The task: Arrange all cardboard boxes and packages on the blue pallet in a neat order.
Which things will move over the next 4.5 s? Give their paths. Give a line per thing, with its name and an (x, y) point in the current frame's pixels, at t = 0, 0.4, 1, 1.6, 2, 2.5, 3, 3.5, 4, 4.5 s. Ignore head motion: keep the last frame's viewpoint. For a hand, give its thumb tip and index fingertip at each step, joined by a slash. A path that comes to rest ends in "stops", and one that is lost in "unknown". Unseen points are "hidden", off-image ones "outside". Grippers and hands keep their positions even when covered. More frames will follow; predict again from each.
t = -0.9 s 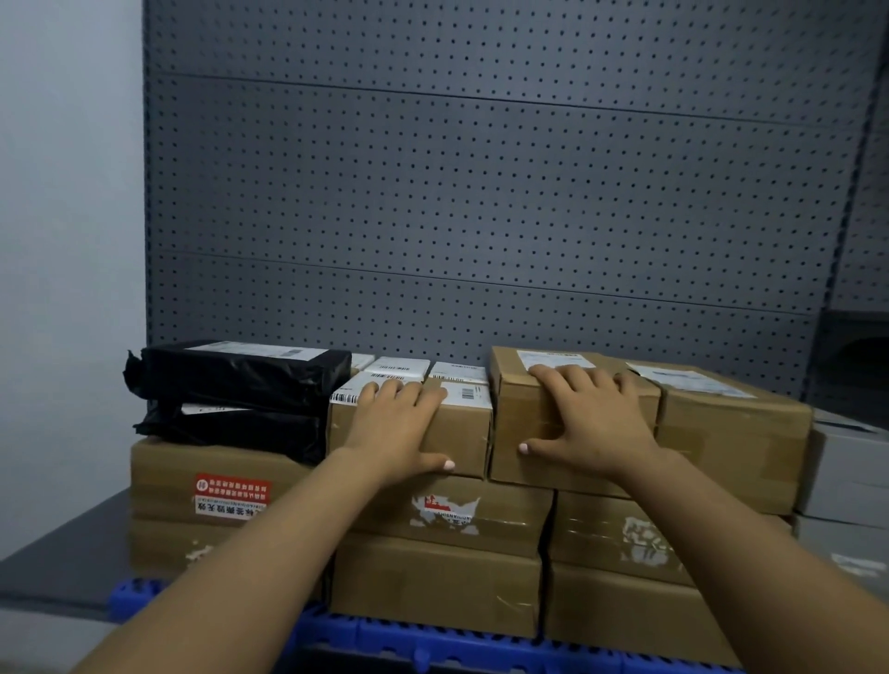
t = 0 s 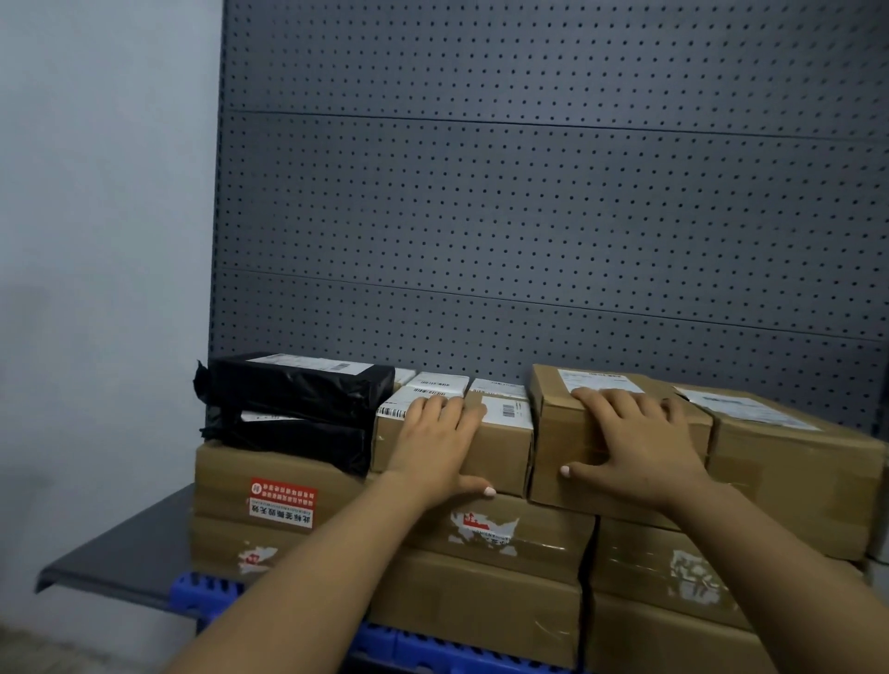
left hand: (502, 480)/(484, 394) (429, 472)/(409, 388) (319, 549)/(307, 467) (326, 553)/(310, 450) (245, 657)/(235, 532) (215, 600)/(178, 519) (255, 544)/(189, 478) (259, 545)/(202, 477) (347, 560)/(329, 476) (427, 507)/(413, 418)
right hand: (554, 459)/(573, 378) (535, 443)/(553, 364) (408, 483)/(407, 400) (467, 527)/(467, 429) (391, 624)/(394, 508) (320, 638)/(332, 548) (325, 604)/(333, 527) (355, 602)/(355, 527) (449, 546)/(461, 478) (551, 489)/(570, 418)

